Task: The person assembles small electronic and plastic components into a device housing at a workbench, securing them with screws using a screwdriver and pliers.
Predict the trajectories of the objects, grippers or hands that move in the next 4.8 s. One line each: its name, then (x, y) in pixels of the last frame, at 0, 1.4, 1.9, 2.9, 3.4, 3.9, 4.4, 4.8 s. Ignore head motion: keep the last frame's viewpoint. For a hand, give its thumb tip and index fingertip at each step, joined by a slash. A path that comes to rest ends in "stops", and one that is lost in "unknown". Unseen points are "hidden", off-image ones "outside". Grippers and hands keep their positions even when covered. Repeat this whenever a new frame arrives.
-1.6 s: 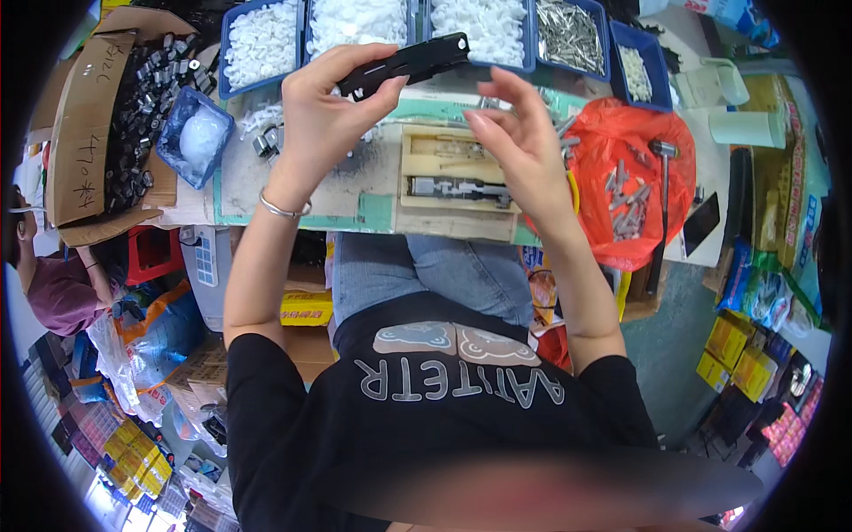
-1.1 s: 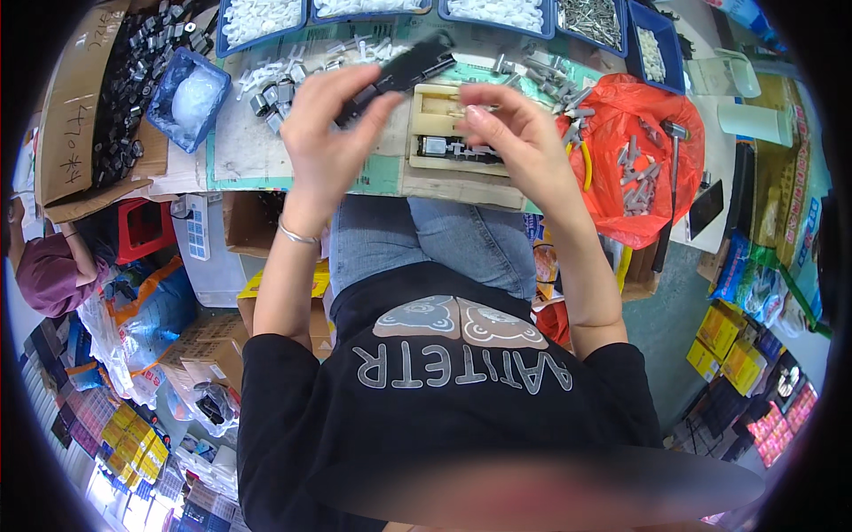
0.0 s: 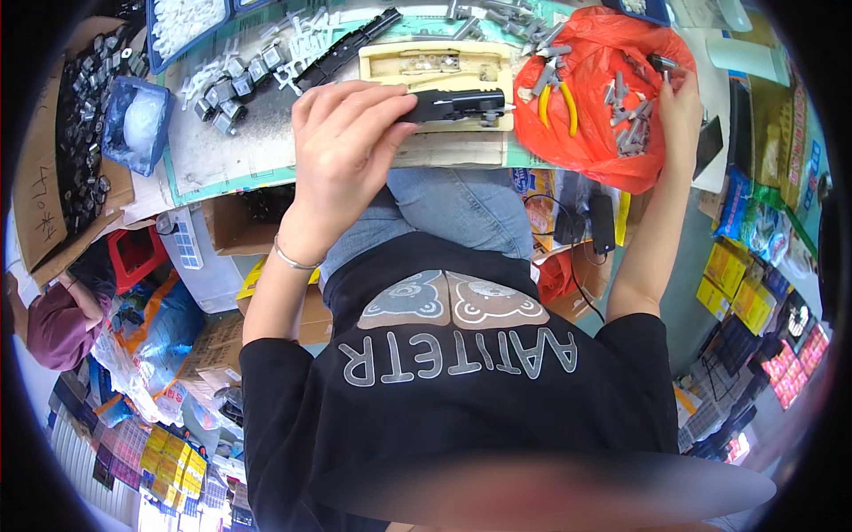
black plastic housing cover: (446, 105) (455, 104) (452, 106) (435, 103) (439, 104) (442, 105) (457, 106) (449, 82)
black housing half with gears: (459, 117) (459, 117) (459, 117) (459, 117) (459, 117) (459, 117) (464, 110) (455, 84)
small mallet: (667, 80) (537, 99) (524, 111) (443, 81) (378, 118) (634, 45) (670, 103) (670, 103)
left hand: (404, 127)/(408, 102) (427, 124)/(433, 99) (430, 123)/(430, 105) (450, 177)/(444, 172) (450, 179)/(447, 173) (441, 172)/(441, 172) (453, 126)/(455, 92) (451, 104)/(434, 69)
right hand: (664, 74)/(672, 68) (530, 114)/(529, 104) (519, 124)/(518, 113) (458, 97)/(454, 73) (398, 127)/(388, 97) (616, 50)/(644, 35) (617, 98)/(620, 92) (564, 99)/(579, 96)

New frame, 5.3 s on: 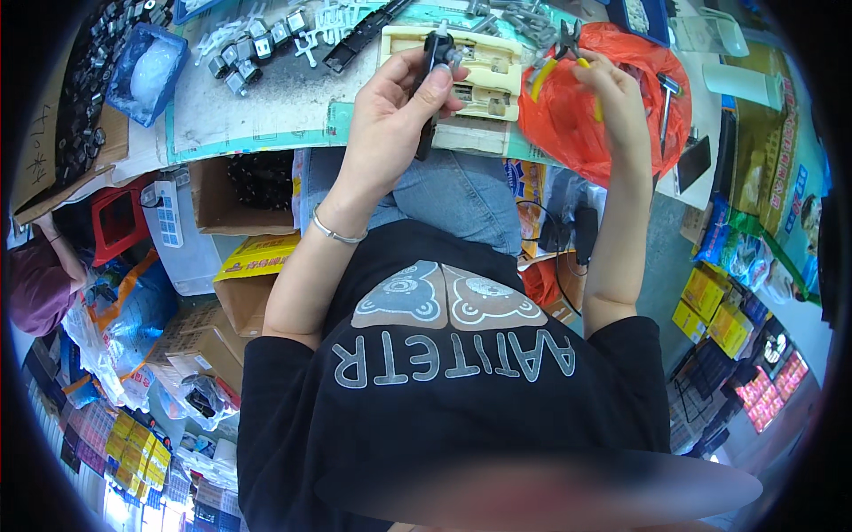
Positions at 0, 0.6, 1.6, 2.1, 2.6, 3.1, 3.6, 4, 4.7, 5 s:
black plastic housing cover: (431, 86) (474, 100) (302, 197) hidden hidden hidden hidden hidden hidden hidden
black housing half with gears: (437, 88) (475, 104) (300, 202) hidden hidden hidden hidden hidden hidden hidden
yellow-handled pliers: (566, 56) (532, 147) (591, 97) (584, 89) (594, 41) (601, 52) (579, 71) stops
long black plastic housing shell: (365, 32) (365, 32) (365, 32) (365, 32) (380, 13) outside stops
black plastic housing half: hidden hidden hidden hidden hidden hidden hidden hidden (447, 62) (445, 92)
left hand: (446, 69)/(453, 57) (488, 112)/(484, 83) (319, 211)/(323, 202) (368, 111)/(360, 90) (338, 56)/(337, 55) (359, 25)/(366, 13) (364, 56)/(378, 26) (386, 79)/(402, 49) (305, 57)/(301, 34) (308, 29)/(291, 13)
right hand: (582, 64)/(568, 71) (518, 202)/(541, 194) (562, 104)/(579, 109) (558, 100)/(568, 99) (577, 41)/(591, 42) (577, 65)/(593, 70) outside outside (498, 75)/(488, 57) (484, 114)/(475, 100)

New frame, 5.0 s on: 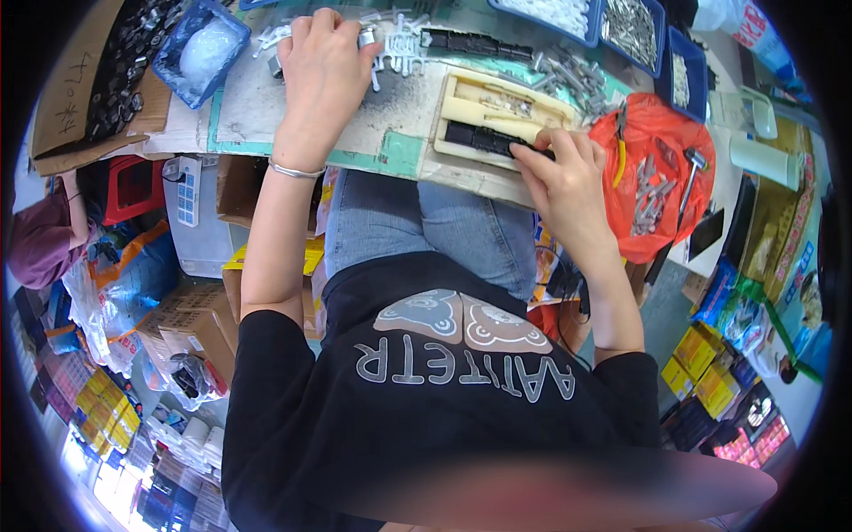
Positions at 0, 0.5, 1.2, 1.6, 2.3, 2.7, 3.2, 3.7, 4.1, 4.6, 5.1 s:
small silver motor: hidden (348, 44) (468, 131) stops
white plastic crown gear: hidden hidden hidden hidden hidden hidden hidden (535, 5) (557, 89) (545, 108) (509, 167)
thin metal axle pin: hidden hidden hidden hidden hidden hidden hidden hidden (575, 92) (558, 108) (513, 168)
left hand: (374, 48)/(359, 27) (362, 41)/(357, 21) (473, 143)/(461, 128) (454, 96)/(445, 62) (404, 56)/(388, 43) outside outside (547, 7)/(544, 2) (540, 86)/(541, 71) (522, 107)/(520, 86) (489, 197)/(495, 202)
right hand: (527, 168)/(521, 154) (519, 170)/(520, 155) (515, 169)/(517, 151) (515, 171)/(518, 153) (631, 41)/(635, 34) (627, 33)/(626, 34) (625, 30)/(624, 27) (641, 27)/(641, 26) (582, 101)/(615, 96) (560, 121)/(591, 119) (520, 175)/(527, 163)

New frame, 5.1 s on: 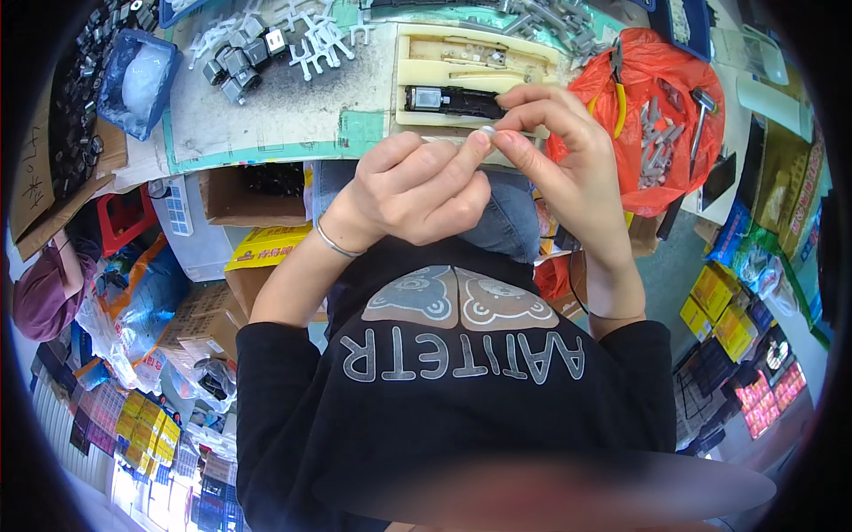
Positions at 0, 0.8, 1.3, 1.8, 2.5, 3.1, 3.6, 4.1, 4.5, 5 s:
white plastic crown gear: (486, 132) (455, 97) stops
thin metal axle pin: (491, 133) (461, 98) hidden hidden hidden hidden hidden hidden hidden hidden
small white plastic gear: hidden hidden hidden hidden hidden outside outside (498, 27) (503, 49) (507, 62)
thin metal axle pin: hidden hidden hidden hidden hidden hidden hidden (510, 34) (516, 56) (515, 67)
left hand: (468, 169)/(474, 176) (464, 123)/(447, 119) outside outside outside outside outside (475, 23)/(482, 23) (477, 47)/(483, 46) (492, 78)/(489, 62)
right hand: (501, 141)/(507, 124) (524, 64)/(543, 43) outside outside outside outside outside (520, 60)/(544, 61) (523, 74)/(552, 81) (518, 89)/(537, 90)

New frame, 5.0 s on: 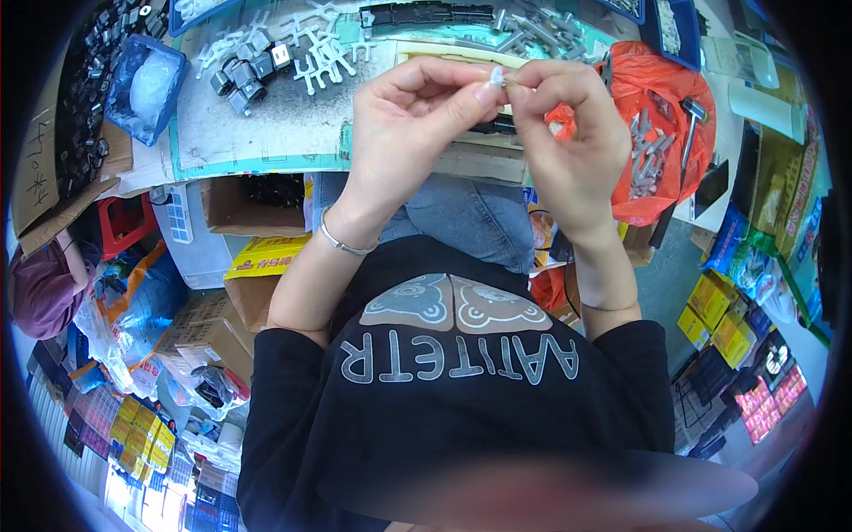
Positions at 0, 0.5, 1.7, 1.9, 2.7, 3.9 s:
small white plastic gear: (497, 77) (475, 141) (472, 132) (472, 137) (460, 121) (462, 120)
thin metal axle pin: (506, 81) (478, 147) (477, 137) (477, 144) hidden hidden
left hand: (485, 92)/(482, 77) (462, 175)/(470, 156) (463, 145)/(461, 123) (475, 157)/(470, 124) (461, 172)/(464, 137) (265, 14)/outside
right hand: (510, 102)/(527, 102) (491, 161)/(490, 149) (479, 143)/(485, 132) (482, 148)/(489, 140) (477, 136)/(478, 127) outside

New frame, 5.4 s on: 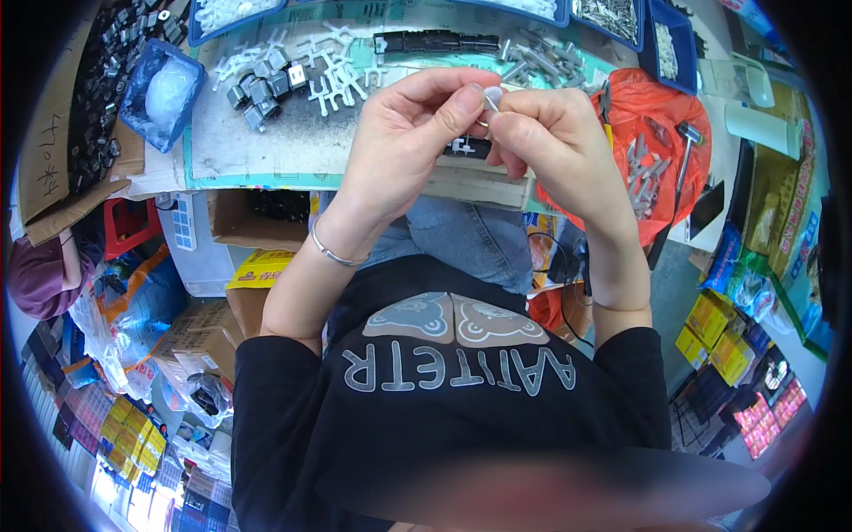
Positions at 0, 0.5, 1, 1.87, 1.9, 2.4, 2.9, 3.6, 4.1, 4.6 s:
white plastic gear: (491, 97) (486, 116) (480, 135) (481, 155) (482, 158) (483, 146) stops
thin metal axle pin: (494, 108) (490, 120) (486, 132) (486, 162) (486, 164) hidden hidden hidden hidden hidden
left hand: (464, 94)/(490, 78) (483, 117)/(493, 92) (476, 150)/(479, 125) (476, 163)/(474, 154) (478, 167)/(476, 159) (453, 182)/(463, 155) (458, 182)/(467, 160) (453, 177)/(473, 153) (465, 188)/(482, 163) (432, 171)/(445, 142)
right hand: (496, 123)/(505, 160) (497, 140)/(511, 169) (484, 157)/(486, 149) (498, 169)/(501, 157) (499, 171)/(500, 161) (497, 155)/(504, 151) (501, 157)/(507, 150) (492, 152)/(499, 148) (498, 159)/(492, 137) (529, 143)/(532, 118)

